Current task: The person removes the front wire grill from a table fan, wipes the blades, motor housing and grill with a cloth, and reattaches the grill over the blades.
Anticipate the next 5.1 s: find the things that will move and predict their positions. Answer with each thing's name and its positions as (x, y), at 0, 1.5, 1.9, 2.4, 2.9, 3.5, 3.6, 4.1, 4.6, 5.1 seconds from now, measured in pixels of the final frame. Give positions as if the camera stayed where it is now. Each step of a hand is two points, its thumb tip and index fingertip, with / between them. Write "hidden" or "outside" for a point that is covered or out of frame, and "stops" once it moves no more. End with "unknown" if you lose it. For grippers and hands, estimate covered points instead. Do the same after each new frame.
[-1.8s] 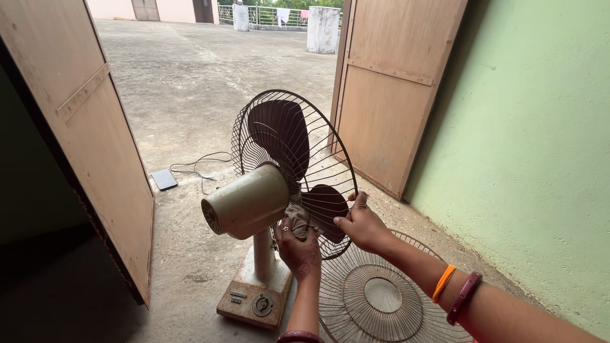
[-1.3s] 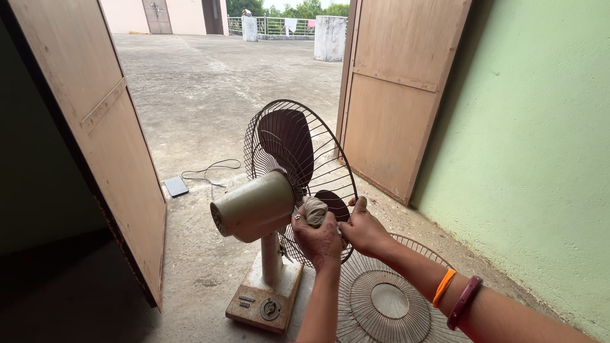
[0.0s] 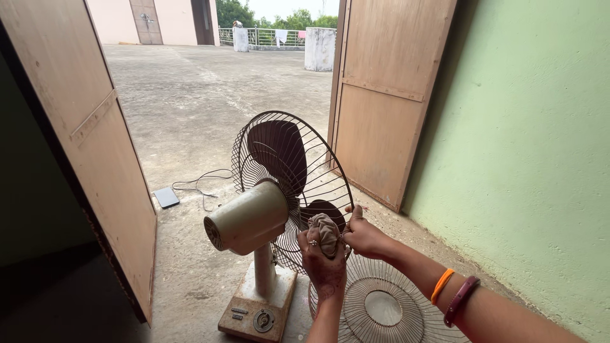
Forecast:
table fan with dark blades: (274, 207) (275, 209) (274, 213) (273, 213) (274, 211) (273, 215) (275, 209) (270, 206) (269, 209) (256, 205)
crumpled grey-beige cloth: (324, 233) (323, 247) (296, 206) (291, 228) (297, 201) (281, 198) (263, 213) (263, 206) (286, 199) (250, 211)
left hand: (341, 238)/(323, 228) (339, 253)/(319, 242) (309, 202)/(292, 199) (308, 232)/(291, 232) (310, 205)/(295, 195) (289, 204)/(269, 192) (277, 208)/(254, 202) (256, 192)/(250, 182) (247, 224)/(213, 203) (285, 234)/(232, 227)
right hand: (342, 222)/(348, 208) (340, 238)/(350, 216) (330, 237)/(339, 225) (332, 192)/(329, 200) (327, 195)/(326, 203) (332, 199)/(330, 191) (342, 194)/(341, 184) (286, 211)/(287, 179) (293, 209)/(284, 191) (262, 221)/(251, 202)

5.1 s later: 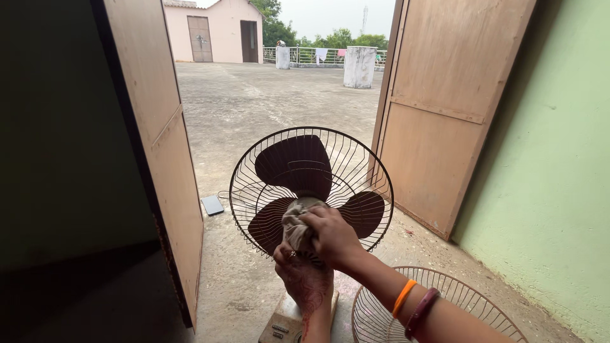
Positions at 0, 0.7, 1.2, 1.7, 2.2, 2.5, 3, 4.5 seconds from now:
table fan with dark blades: (307, 219) (314, 219) (314, 215) (311, 217) (319, 215) (320, 218) (314, 218) (299, 216)
crumpled grey-beige cloth: (300, 224) (299, 235) (300, 209) (294, 225) (316, 205) (312, 216) (311, 223) (308, 243)
left hand: (334, 251)/(282, 239) (319, 251)/(281, 236) (309, 272)/(272, 242) (305, 271)/(300, 237) (313, 267)/(286, 231) (309, 267)/(290, 226) (300, 272)/(276, 220) (310, 271)/(306, 243)
right hand: (312, 235)/(302, 215) (312, 244)/(304, 224) (314, 218)/(307, 202) (305, 239)/(294, 223) (326, 215)/(321, 199) (321, 232)/(316, 215) (320, 233)/(313, 225) (309, 254)/(297, 240)

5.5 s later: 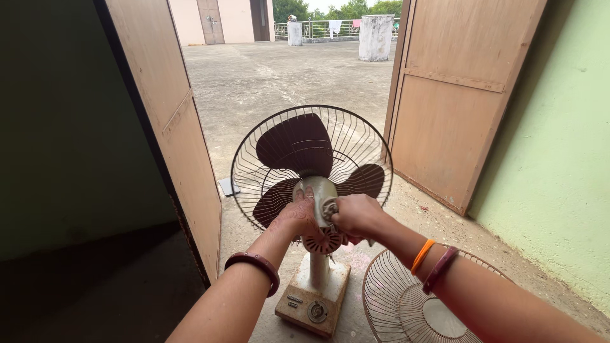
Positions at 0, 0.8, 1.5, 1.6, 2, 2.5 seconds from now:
crumpled grey-beige cloth: (331, 213) (346, 213) (327, 187) (333, 189) (329, 210) (330, 188)
left hand: (325, 248)/(319, 218) (317, 244)/(316, 190) (335, 241)/(309, 192) (336, 241)/(309, 191) (344, 237)/(311, 202) (337, 240)/(310, 182)
right hand: (336, 218)/(342, 217) (343, 209)/(346, 206) (332, 191)/(333, 179) (339, 193)/(339, 182) (340, 212)/(335, 207) (329, 197)/(326, 182)

